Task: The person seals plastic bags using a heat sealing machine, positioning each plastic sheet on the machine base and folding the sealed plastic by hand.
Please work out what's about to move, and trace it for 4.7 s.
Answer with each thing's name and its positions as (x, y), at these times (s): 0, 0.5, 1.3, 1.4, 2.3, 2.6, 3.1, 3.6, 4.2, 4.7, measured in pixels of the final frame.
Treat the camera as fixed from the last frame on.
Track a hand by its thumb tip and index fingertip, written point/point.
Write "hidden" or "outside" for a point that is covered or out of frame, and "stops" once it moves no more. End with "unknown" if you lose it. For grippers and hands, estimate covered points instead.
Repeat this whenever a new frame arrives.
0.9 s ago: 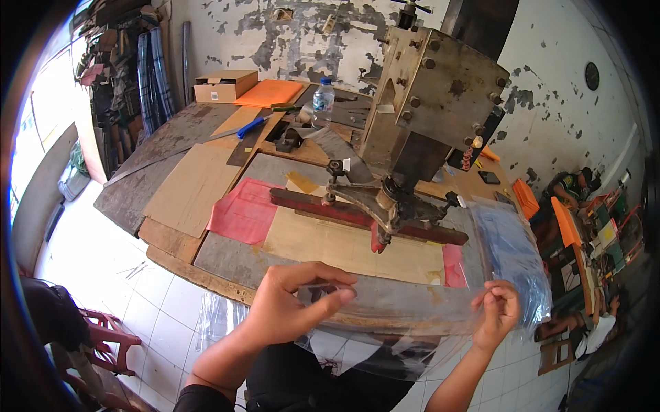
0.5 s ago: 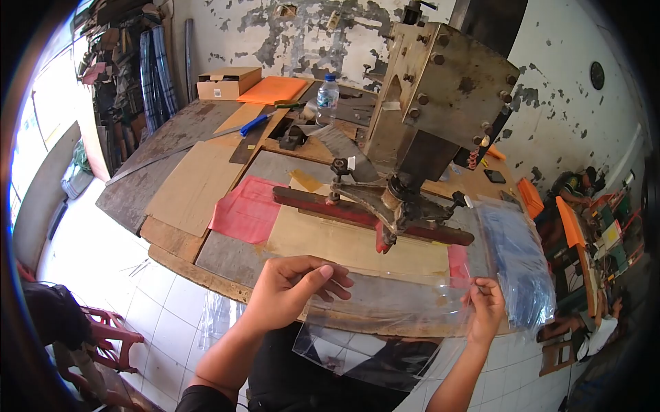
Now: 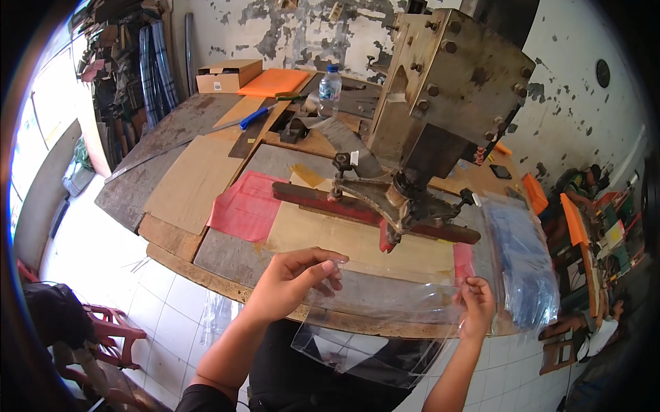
left hand: (330, 263)/(344, 261) (324, 278)/(330, 268) (318, 276)/(320, 259) (319, 276)/(319, 259) (317, 276)/(319, 260) (316, 276)/(317, 258) (316, 276)/(318, 257) (317, 275)/(318, 257) (316, 275)/(318, 256) (314, 277)/(313, 251)
right hand: (465, 288)/(468, 280) (456, 291)/(460, 285) (452, 289)/(456, 283) stops

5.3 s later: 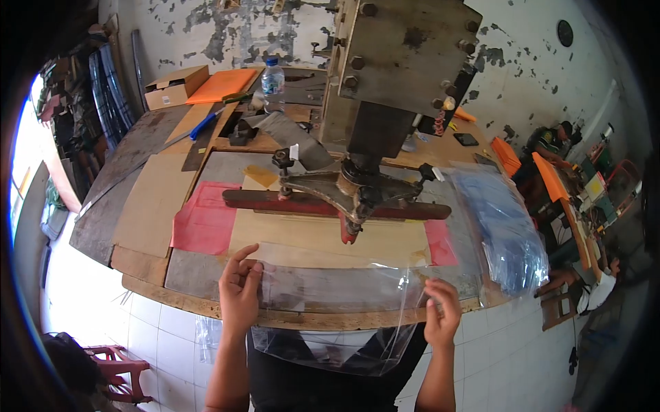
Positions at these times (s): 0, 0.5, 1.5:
clear plastic bag: (335, 311) (340, 326) (363, 333)
left hand: (259, 265)/(257, 246) (261, 267)/(261, 248) (242, 301)/(244, 268)
right hand: (430, 299)/(426, 291) (389, 354)/(401, 339) (458, 323)/(459, 315)

